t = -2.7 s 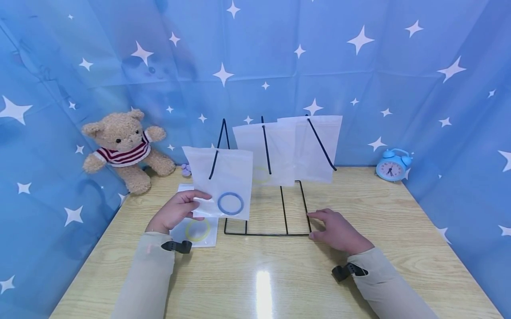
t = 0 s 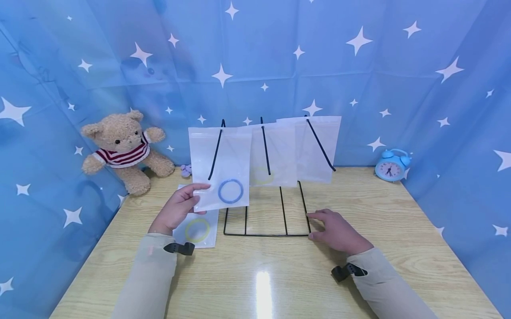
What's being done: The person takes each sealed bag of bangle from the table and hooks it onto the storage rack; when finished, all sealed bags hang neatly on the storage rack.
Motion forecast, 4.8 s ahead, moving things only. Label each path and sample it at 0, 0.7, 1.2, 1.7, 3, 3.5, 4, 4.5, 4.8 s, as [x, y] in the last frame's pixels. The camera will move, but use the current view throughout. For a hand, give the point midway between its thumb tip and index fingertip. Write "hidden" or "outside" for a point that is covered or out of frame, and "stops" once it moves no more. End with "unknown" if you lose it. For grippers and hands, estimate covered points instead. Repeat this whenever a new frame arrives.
white sealed bag with blue bangle: [221, 168] [220, 164] [218, 158] stops
left hand: [211, 191] [213, 189] [210, 191] [204, 188] [175, 193] [177, 192] [183, 194] [190, 200] [193, 205]

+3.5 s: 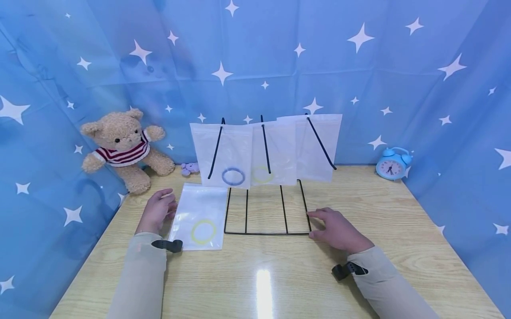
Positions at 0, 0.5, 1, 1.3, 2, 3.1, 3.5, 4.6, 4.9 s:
white sealed bag with yellow bangle: [199, 216] [200, 215] [200, 215] [199, 216] [196, 210] [188, 198] [183, 195] [176, 189] [173, 189]
left hand: [178, 191] [183, 192] [190, 199] [193, 204] [187, 204] [174, 193] [171, 191] [163, 190] [161, 190]

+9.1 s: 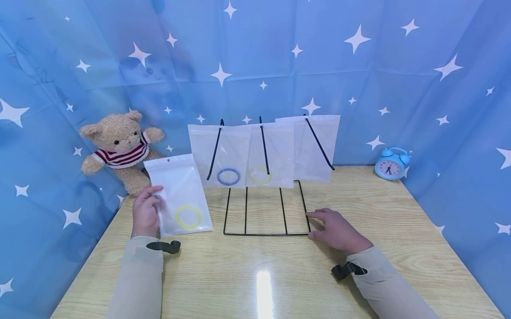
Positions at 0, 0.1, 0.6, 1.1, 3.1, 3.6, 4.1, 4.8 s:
white sealed bag with yellow bangle: [179, 194] [180, 194] [182, 198] [184, 201] [198, 205] [198, 206] [202, 207] [207, 207]
left hand: [167, 193] [167, 193] [169, 194] [171, 195] [188, 196] [188, 196] [191, 197] [194, 197]

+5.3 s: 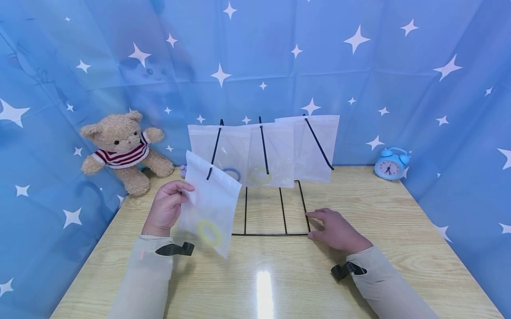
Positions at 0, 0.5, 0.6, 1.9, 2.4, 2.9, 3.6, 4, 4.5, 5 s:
white sealed bag with yellow bangle: [209, 203] [212, 195] [212, 194] [222, 191] [221, 191] [220, 191] [218, 191] [218, 190] stops
left hand: [194, 195] [197, 190] [198, 189] [213, 202] [214, 204] [214, 204] [211, 203] stops

